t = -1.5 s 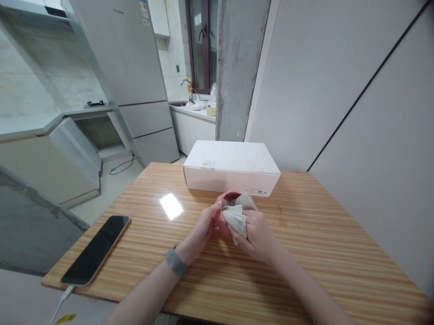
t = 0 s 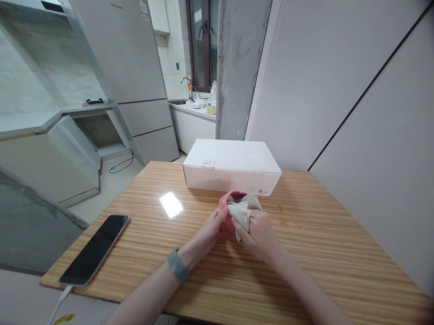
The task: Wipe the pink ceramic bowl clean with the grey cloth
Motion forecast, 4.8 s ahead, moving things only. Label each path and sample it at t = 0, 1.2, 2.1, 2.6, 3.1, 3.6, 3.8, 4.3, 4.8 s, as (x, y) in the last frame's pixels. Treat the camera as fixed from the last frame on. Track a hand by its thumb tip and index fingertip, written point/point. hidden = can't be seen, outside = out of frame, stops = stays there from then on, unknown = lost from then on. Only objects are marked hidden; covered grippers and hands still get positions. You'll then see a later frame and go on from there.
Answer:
pink ceramic bowl: (229, 212) (229, 216) (236, 214) (238, 222) (240, 222) (235, 213) (233, 209) (236, 226) (234, 212)
grey cloth: (243, 211) (253, 195) (255, 197) (250, 195) (252, 196) (254, 196) (252, 196) (250, 198) (254, 196)
left hand: (229, 204)/(237, 197) (213, 194)/(232, 200) (221, 200)/(232, 200) (224, 204)/(236, 209) (220, 202)/(231, 217) (220, 203)/(231, 204) (221, 204)/(230, 201) (223, 204)/(234, 209) (222, 199)/(231, 197)
right hand: (232, 219)/(232, 228) (260, 192)/(248, 190) (257, 195)/(249, 193) (255, 196)/(245, 198) (256, 196)/(248, 197) (254, 197)/(249, 193) (254, 197)/(249, 192) (252, 198)/(243, 197) (255, 198)/(249, 193)

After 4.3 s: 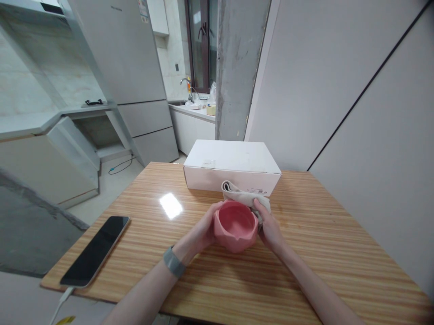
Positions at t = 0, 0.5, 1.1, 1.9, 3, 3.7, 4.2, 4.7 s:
pink ceramic bowl: (236, 227) (234, 212) (238, 221) (240, 224) (236, 214) (240, 218) (236, 211) (222, 199)
left hand: (223, 204)/(234, 209) (222, 200)/(231, 197) (224, 206)/(233, 212) (227, 208)/(236, 212) (226, 208)/(231, 208) (223, 207)/(231, 212) (234, 223)/(232, 201) (204, 192)/(226, 197)
right hand: (252, 198)/(243, 198) (254, 198)/(249, 193) (255, 198)/(248, 197) (256, 198)/(249, 199) (256, 196)/(249, 193) (257, 196)/(250, 193) (258, 199)/(253, 193) (260, 193)/(247, 192)

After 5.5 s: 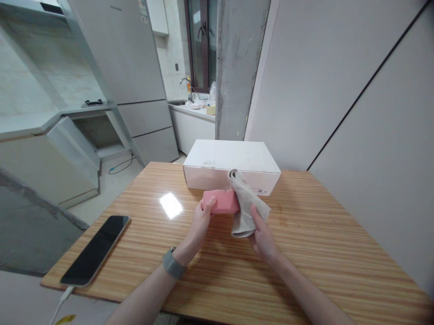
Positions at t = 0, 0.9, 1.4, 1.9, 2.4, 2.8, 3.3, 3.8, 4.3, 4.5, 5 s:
pink ceramic bowl: (222, 201) (229, 204) (238, 205) (235, 207) (229, 207) (234, 206) (228, 204) (234, 202) (226, 203) (237, 201) (232, 205)
grey cloth: (248, 205) (255, 203) (260, 200) (256, 205) (254, 206) (256, 206) (254, 205) (258, 205) (253, 205) (263, 201) (259, 204)
left hand: (212, 195)/(218, 194) (232, 215)/(215, 187) (221, 202)/(223, 195) (221, 206)/(229, 199) (216, 199)/(222, 194) (217, 202)/(226, 192) (221, 203)/(216, 189) (221, 203)/(226, 192) (225, 206)/(213, 189) (219, 201)/(218, 190) (220, 203)/(217, 191)
right hand: (251, 202)/(242, 199) (258, 199)/(248, 196) (261, 194)/(251, 191) (259, 196)/(245, 193) (258, 198)/(247, 196) (261, 196)/(247, 193) (259, 199)/(248, 197) (264, 195)/(251, 193) (258, 199)/(246, 197) (267, 194)/(256, 194) (264, 197)/(251, 194)

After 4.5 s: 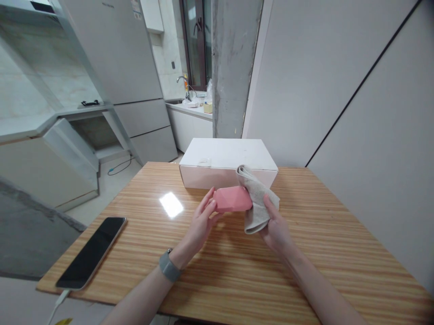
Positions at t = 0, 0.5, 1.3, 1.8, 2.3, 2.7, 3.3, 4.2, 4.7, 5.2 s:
pink ceramic bowl: (233, 200) (228, 204) (236, 200) (225, 201) (223, 202) (232, 201) (224, 206) (227, 208) (230, 212) (228, 217)
grey cloth: (258, 199) (254, 203) (260, 201) (250, 207) (248, 207) (256, 205) (247, 206) (250, 206) (256, 201) (255, 204)
left hand: (215, 200)/(214, 188) (215, 202)/(213, 190) (215, 200)/(218, 188) (213, 200)/(220, 192) (212, 198)/(211, 187) (216, 202)/(221, 190) (221, 205)/(212, 190) (217, 206)/(219, 192) (227, 217)/(218, 193) (209, 204)/(230, 208)
right hand: (262, 192)/(252, 191) (260, 195)/(247, 192) (264, 192)/(251, 189) (256, 195)/(244, 194) (252, 198)/(243, 197) (260, 192)/(248, 192) (250, 199)/(243, 197) (253, 198)/(242, 195) (263, 194)/(253, 194) (255, 203)/(249, 198)

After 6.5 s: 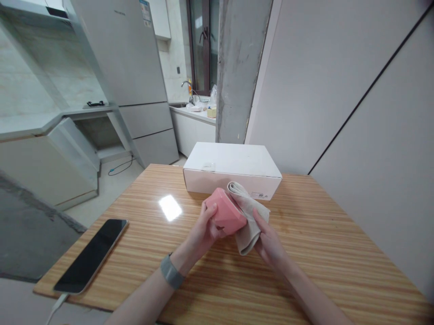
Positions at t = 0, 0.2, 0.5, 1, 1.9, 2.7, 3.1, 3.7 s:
left hand: (216, 203)/(222, 197) (215, 203)/(216, 194) (213, 200)/(223, 200) (223, 210)/(218, 197) (229, 216)/(217, 196) (222, 210)/(222, 200) (228, 213)/(226, 201) (224, 211)/(225, 199)
right hand: (252, 206)/(238, 205) (254, 207)/(240, 206) (255, 205)/(242, 206) (259, 206)/(246, 205) (263, 205)/(249, 205) (262, 203)/(246, 201) (262, 204)/(248, 203) (259, 204)/(242, 202)

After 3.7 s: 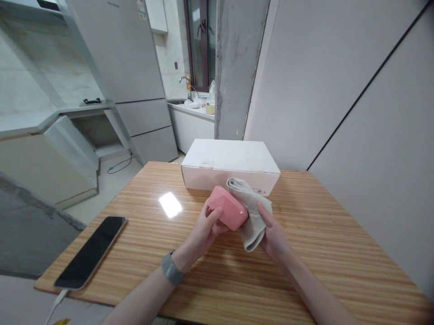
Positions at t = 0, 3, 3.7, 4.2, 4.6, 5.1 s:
left hand: (221, 207)/(222, 196) (219, 204)/(217, 196) (222, 217)/(216, 194) (233, 228)/(222, 192) (222, 210)/(217, 197) (234, 224)/(220, 194)
right hand: (255, 199)/(239, 198) (263, 196)/(247, 195) (266, 195)/(251, 195) (250, 207)/(236, 207) (249, 215)/(233, 208) (254, 201)/(240, 202)

